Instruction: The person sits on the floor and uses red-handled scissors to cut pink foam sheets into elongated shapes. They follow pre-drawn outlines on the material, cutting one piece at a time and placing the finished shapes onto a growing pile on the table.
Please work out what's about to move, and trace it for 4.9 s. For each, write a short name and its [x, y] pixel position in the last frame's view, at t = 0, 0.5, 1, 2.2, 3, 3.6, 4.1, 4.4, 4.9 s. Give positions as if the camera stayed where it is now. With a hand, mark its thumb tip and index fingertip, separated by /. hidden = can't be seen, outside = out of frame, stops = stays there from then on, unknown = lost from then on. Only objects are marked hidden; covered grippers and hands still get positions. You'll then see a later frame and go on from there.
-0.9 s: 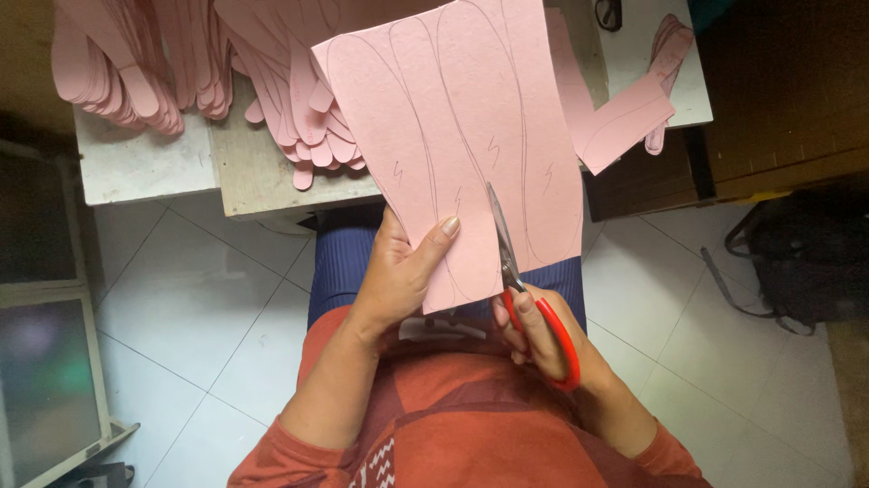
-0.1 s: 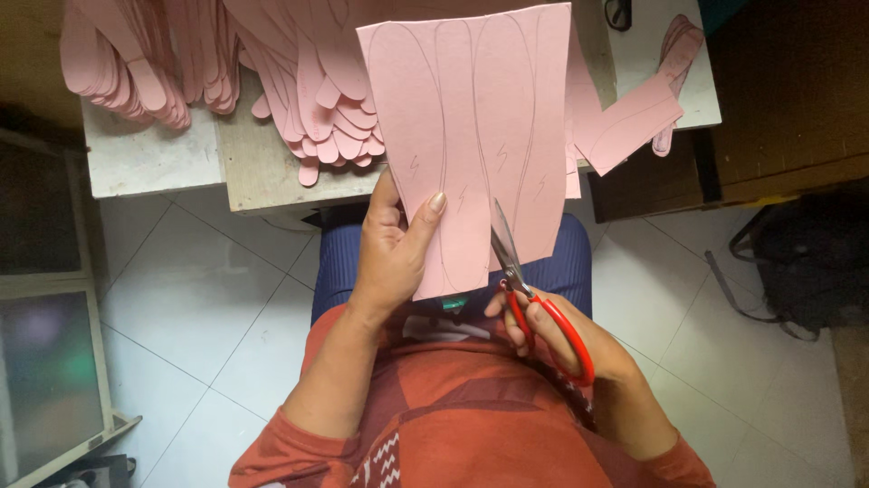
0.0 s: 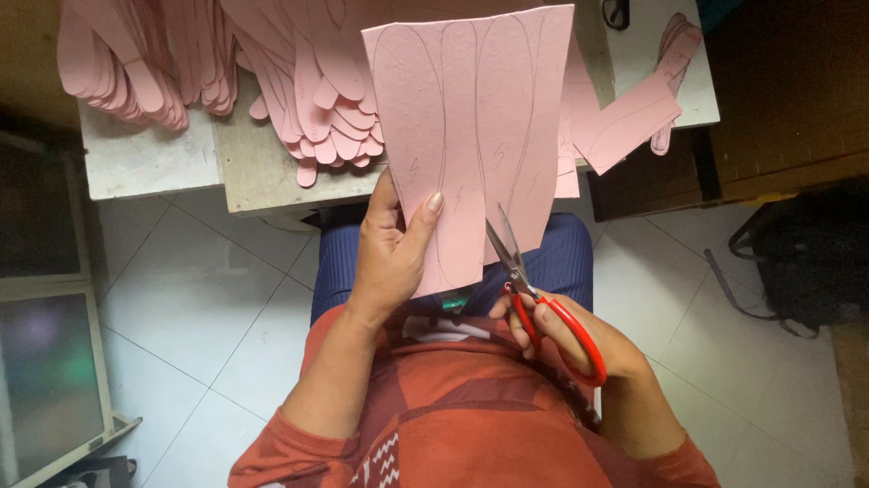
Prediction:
pink foam sheet with drawn outlines: [467, 144] [474, 154] [473, 153] [495, 203] [488, 195] [499, 223] [498, 220] [500, 215] [501, 247]
left hand: [440, 201]/[428, 159] [441, 208]/[431, 169] [442, 209]/[430, 170] [466, 226]/[456, 189] [463, 220]/[450, 185] [464, 215]/[462, 192] [465, 216]/[461, 191] [466, 213]/[464, 192] [471, 205]/[468, 185]
right hand: [532, 299]/[497, 311] [530, 287]/[494, 310] [529, 288]/[508, 322] [535, 293]/[506, 322] [517, 288]/[513, 322] [526, 284]/[493, 289] [525, 279]/[504, 303] [522, 284]/[514, 316] [525, 275]/[494, 281]

